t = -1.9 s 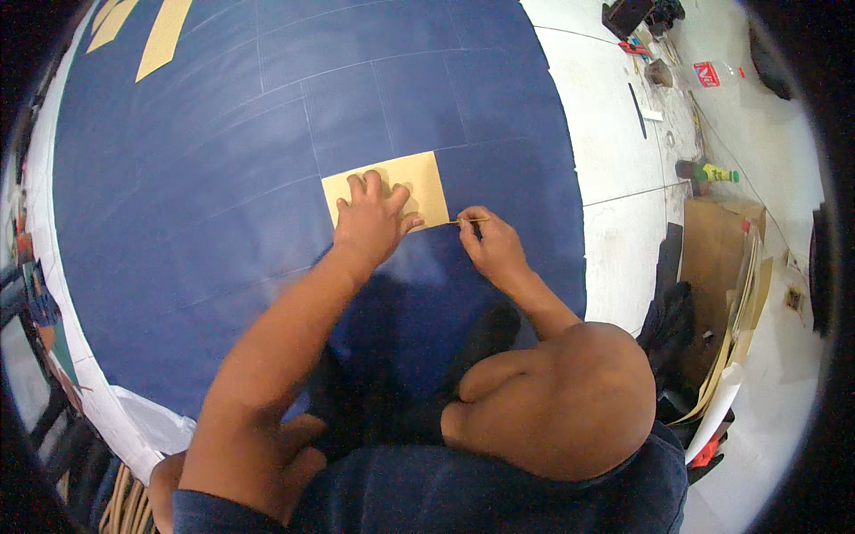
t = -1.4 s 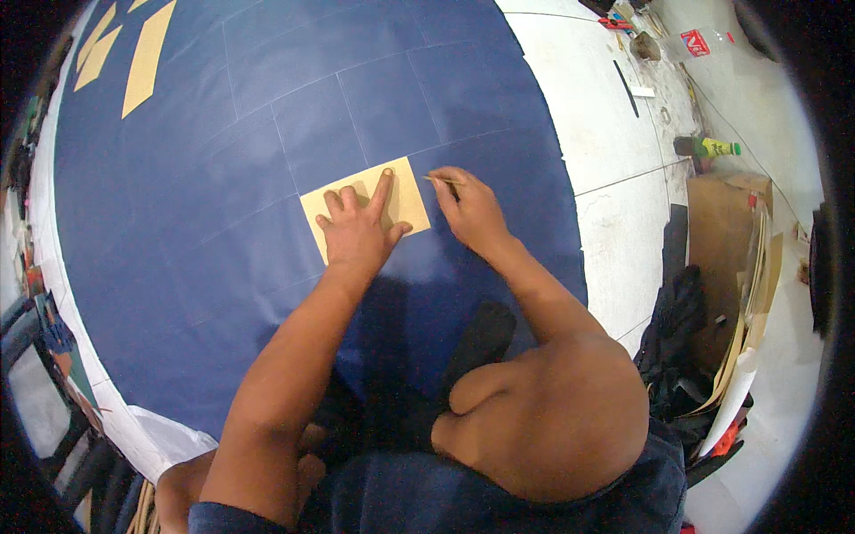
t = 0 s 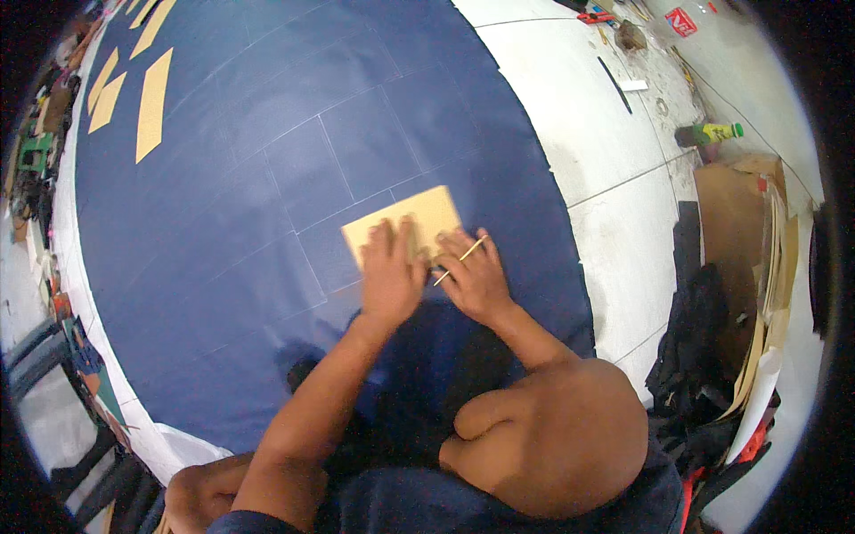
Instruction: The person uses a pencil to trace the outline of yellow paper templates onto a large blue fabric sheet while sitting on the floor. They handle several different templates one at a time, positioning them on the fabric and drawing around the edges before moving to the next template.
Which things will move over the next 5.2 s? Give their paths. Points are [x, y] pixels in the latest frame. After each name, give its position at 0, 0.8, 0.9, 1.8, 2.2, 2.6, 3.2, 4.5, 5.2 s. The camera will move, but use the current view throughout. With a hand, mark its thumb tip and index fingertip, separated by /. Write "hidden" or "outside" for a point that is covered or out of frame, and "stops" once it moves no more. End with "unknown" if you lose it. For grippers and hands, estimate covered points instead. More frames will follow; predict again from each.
yellow rectangular paper template: [403, 231] [447, 203] [447, 203] [447, 203] [448, 203] [446, 203] [444, 202] [441, 195] [448, 196]
yellow pencil: [460, 260] [498, 213] [499, 213] [499, 214] [500, 214] [498, 213] [496, 213] [494, 212] [502, 150]
left hand: [422, 256]/[403, 217] [405, 229]/[391, 201] [405, 229]/[391, 201] [405, 230]/[392, 201] [406, 230]/[391, 201] [405, 232]/[390, 203] [403, 230]/[389, 201] [441, 238]/[448, 195] [445, 238]/[466, 185]
right hand: [439, 273]/[438, 259] [472, 224]/[475, 210] stops

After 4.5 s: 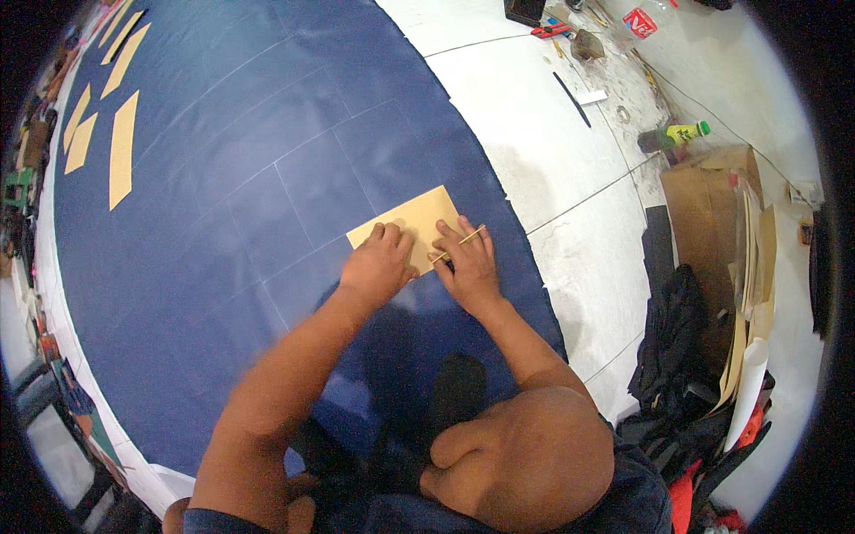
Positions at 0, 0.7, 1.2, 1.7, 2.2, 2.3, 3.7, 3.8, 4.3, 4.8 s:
yellow rectangular paper template: [405, 232] [411, 233] [412, 232] [412, 234] [416, 236] [414, 237] [414, 237] [412, 236] [354, 277] [260, 327]
yellow pencil: [458, 244] [462, 183] [465, 190] [491, 254] [444, 278] [410, 291] [489, 245] [486, 245] [448, 359] [438, 365]
left hand: [407, 275]/[411, 232] [411, 275]/[429, 221] [411, 272]/[434, 215] [410, 272]/[434, 213] [397, 270]/[438, 213] [395, 269]/[437, 213] [396, 269]/[436, 214] [396, 268]/[434, 214] [356, 307]/[349, 268] [247, 361]/[233, 319]
right hand: [435, 258]/[438, 245] [456, 183]/[453, 180] [457, 191]/[455, 188] [484, 253]/[482, 247] [435, 282]/[436, 276] [403, 297]/[403, 290] [483, 244]/[486, 241] [483, 243]/[484, 240] [440, 362]/[435, 351] [425, 373]/[422, 363]

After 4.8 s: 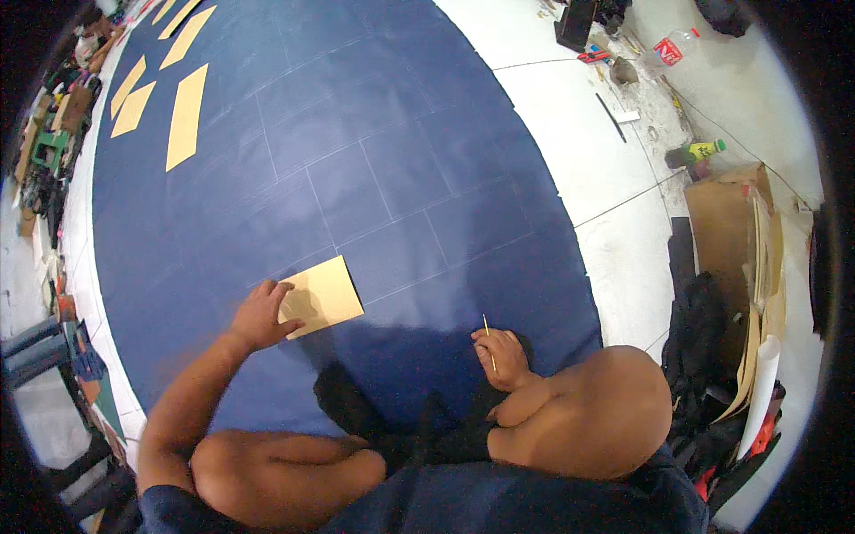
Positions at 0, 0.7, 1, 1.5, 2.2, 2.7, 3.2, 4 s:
yellow rectangular paper template: [318, 296] [308, 305] [306, 306] [297, 309] [246, 257] [254, 261] [184, 199] [195, 196]
left hand: [300, 329]/[290, 287] [316, 314]/[300, 275] [314, 314]/[299, 278] [307, 309]/[293, 277] [266, 276]/[263, 281] [272, 280]/[274, 279] [201, 246]/[181, 233] [246, 227]/[254, 202]
right hand: [476, 349]/[474, 340] [481, 341]/[481, 334] [482, 340]/[482, 333] [484, 339]/[484, 332] [483, 339]/[483, 333] [484, 339]/[485, 332] [480, 342]/[482, 336] [584, 366]/[582, 352]

